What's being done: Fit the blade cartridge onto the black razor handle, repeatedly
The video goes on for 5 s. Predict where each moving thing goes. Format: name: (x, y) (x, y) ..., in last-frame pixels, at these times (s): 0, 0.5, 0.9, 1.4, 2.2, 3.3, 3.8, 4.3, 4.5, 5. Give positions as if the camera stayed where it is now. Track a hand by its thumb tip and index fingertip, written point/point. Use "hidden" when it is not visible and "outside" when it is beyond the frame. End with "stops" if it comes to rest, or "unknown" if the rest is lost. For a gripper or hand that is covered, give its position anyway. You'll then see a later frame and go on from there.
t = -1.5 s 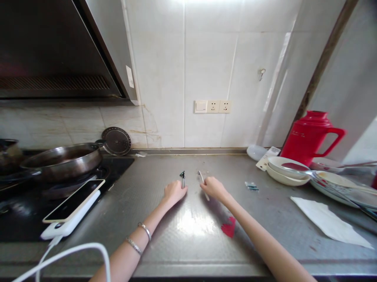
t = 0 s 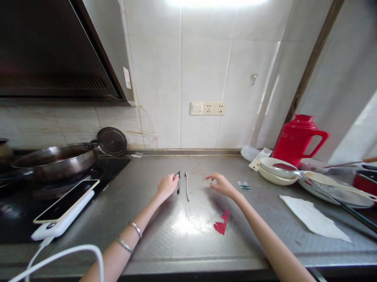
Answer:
blade cartridge in clear case: (244, 186) (244, 186) (245, 185) (218, 177) (195, 180) stops
left hand: (178, 175)/(176, 183) (178, 173)/(177, 181) (180, 174)/(180, 182) (177, 180)/(177, 183) (174, 181)/(175, 184) (181, 188)/(178, 191) (163, 175)/(161, 172) (163, 175)/(163, 173) (172, 175)/(171, 177) (182, 178)/(180, 182)
right hand: (213, 184)/(206, 180) (256, 188)/(246, 178) (250, 189)/(241, 180) (221, 182)/(216, 171) (198, 183)/(192, 173) (217, 177)/(214, 174) stops

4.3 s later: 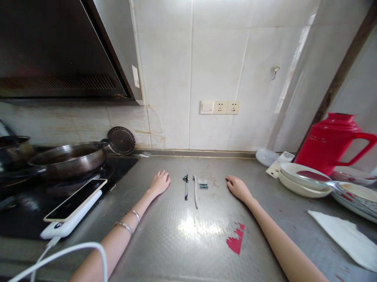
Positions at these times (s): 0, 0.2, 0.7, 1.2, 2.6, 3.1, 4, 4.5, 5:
black razor handle: (186, 187) (186, 187) (187, 187) (179, 184) (180, 180) (188, 181) (189, 183) (188, 179) (190, 180)
white toothbrush: (196, 192) (196, 192) (196, 192) (196, 192) (196, 192) (196, 192) (195, 191) (215, 166) (208, 171)
left hand: (170, 178)/(170, 175) (179, 178)/(178, 180) (190, 182)/(187, 186) (182, 178)/(184, 183) (183, 173)/(186, 179) (190, 176)/(191, 178) (193, 178)/(191, 180) (193, 179)/(190, 177) (193, 181)/(191, 180)
right hand: (229, 183)/(224, 179) (229, 183)/(225, 179) (229, 182)/(225, 179) (229, 182)/(225, 179) (229, 182)/(225, 179) (230, 182)/(225, 178) (196, 196)/(200, 201) (222, 172)/(220, 174) (215, 173)/(212, 172)

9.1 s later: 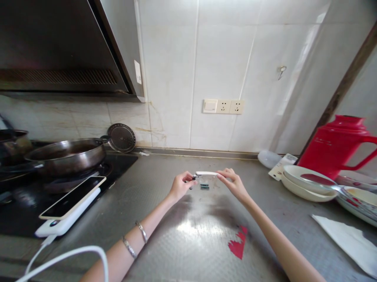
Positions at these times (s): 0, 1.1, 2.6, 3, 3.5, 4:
black razor handle: (192, 180) (191, 179) (187, 171) (189, 174) stops
white toothbrush: (212, 174) (210, 174) (216, 167) (210, 171) (206, 177) (206, 179)
left hand: (197, 182)/(193, 181) (197, 183)/(193, 182) (192, 175)/(190, 176) stops
right hand: (219, 176)/(215, 174) (218, 176)/(214, 174) (217, 174)/(217, 177) (210, 176)/(210, 179) (206, 182)/(205, 177) (206, 190)/(205, 181)

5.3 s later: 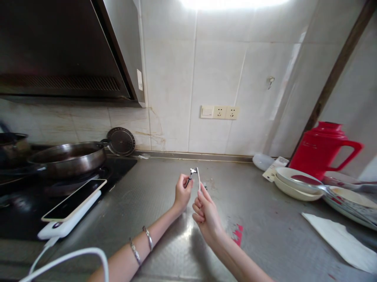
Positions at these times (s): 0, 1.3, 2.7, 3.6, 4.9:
black razor handle: (190, 177) (187, 174) (194, 185) (189, 175) (190, 177)
white toothbrush: (200, 185) (209, 161) (208, 177) (203, 180) (195, 189)
left hand: (193, 180)/(191, 181) (188, 174)/(190, 178) (195, 179)/(197, 186) (191, 177)/(194, 179) (194, 181)/(193, 184)
right hand: (199, 192)/(200, 184) (210, 163)/(207, 177) (211, 174)/(212, 185) (204, 180)/(202, 186) (196, 197)/(192, 204)

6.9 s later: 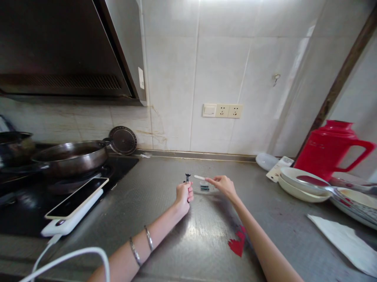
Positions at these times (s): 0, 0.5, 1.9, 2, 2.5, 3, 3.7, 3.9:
black razor handle: (188, 183) (190, 185) (191, 182) (191, 182) (191, 180) (189, 176) (190, 173) (188, 173)
left hand: (191, 184)/(192, 184) (194, 184)/(194, 186) (196, 183)/(195, 185) (196, 182)/(195, 185) (197, 181)/(196, 185) (195, 177)/(194, 180) (194, 175)/(194, 178) (193, 175)/(192, 177)

